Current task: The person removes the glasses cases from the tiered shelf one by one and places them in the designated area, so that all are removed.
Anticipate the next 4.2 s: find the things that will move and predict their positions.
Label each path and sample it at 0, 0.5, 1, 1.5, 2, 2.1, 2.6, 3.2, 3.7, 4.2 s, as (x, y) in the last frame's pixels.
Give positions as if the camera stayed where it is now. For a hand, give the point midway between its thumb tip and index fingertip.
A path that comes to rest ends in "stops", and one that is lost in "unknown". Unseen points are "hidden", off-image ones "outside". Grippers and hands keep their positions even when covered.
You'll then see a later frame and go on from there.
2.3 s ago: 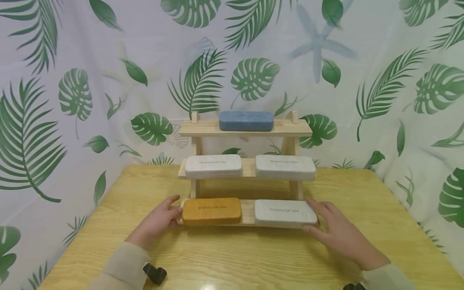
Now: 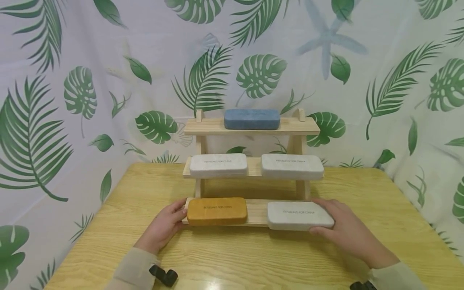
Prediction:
white glasses case: (300, 215) (303, 218) (312, 218) (323, 215) (334, 211) (336, 210) (341, 206) (347, 200) (348, 195) (346, 190)
right hand: (311, 207) (313, 209) (321, 209) (332, 207) (343, 204) (345, 204) (350, 199) (356, 193) (357, 189) (354, 184)

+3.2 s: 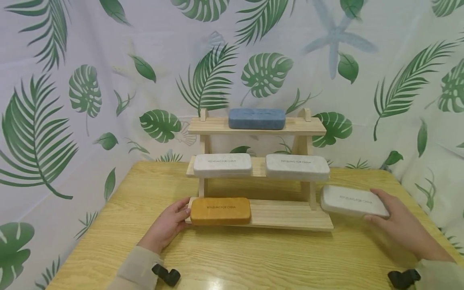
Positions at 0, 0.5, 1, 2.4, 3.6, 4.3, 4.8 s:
white glasses case: (354, 202) (355, 197) (352, 192) (348, 186) stops
right hand: (362, 195) (364, 191) (360, 186) (357, 182) (361, 171) (344, 175) (324, 186)

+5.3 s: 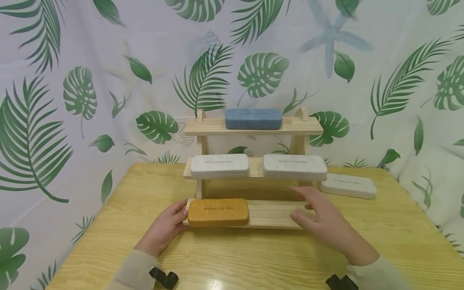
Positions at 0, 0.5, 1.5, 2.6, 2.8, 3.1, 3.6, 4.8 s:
orange glasses case: (218, 212) (218, 212) (218, 212) (218, 212) (218, 211) (219, 211) (221, 215) (269, 212)
right hand: (291, 195) (266, 203) (242, 207) (235, 208) (235, 207) (236, 207) (238, 210) (283, 207)

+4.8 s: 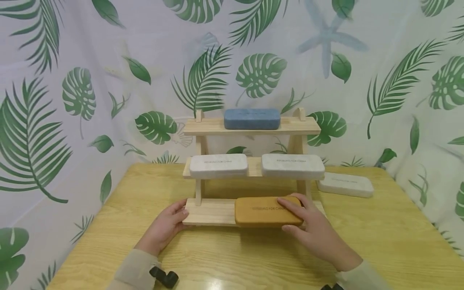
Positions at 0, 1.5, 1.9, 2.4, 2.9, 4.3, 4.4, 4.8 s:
orange glasses case: (268, 211) (359, 201) (358, 199) (353, 201) (351, 195) (348, 188) stops
right hand: (282, 206) (366, 198) (364, 195) (358, 195) (356, 191) (355, 185) (355, 185) (353, 179)

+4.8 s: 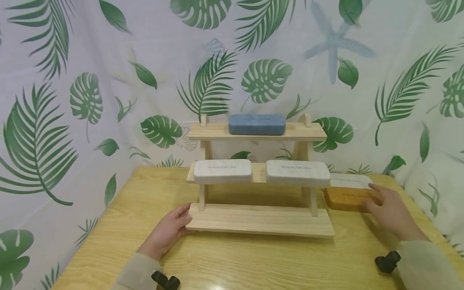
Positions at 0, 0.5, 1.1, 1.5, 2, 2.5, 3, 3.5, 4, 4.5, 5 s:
white glasses case: (298, 172) (298, 172) (298, 172) (298, 172) (297, 172) (297, 172) (297, 172) (300, 175) (307, 181) (324, 188) (342, 196)
right hand: (360, 186) (352, 180) (329, 177) (314, 173) (304, 169) (301, 171) (303, 171) (305, 174) (312, 182) (328, 187) (347, 195)

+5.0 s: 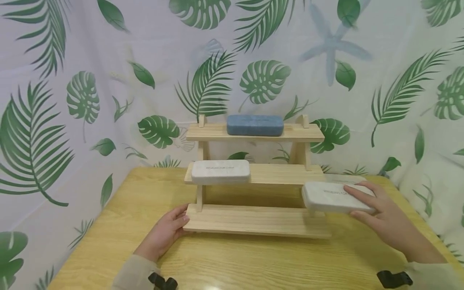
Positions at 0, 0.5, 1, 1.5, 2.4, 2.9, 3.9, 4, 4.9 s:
white glasses case: (339, 197) (354, 208) (366, 213) (364, 219) (356, 211) (354, 209) (359, 210) stops
right hand: (344, 196) (356, 204) (366, 207) (364, 212) (355, 204) (353, 201) (347, 186) (343, 186) (302, 188)

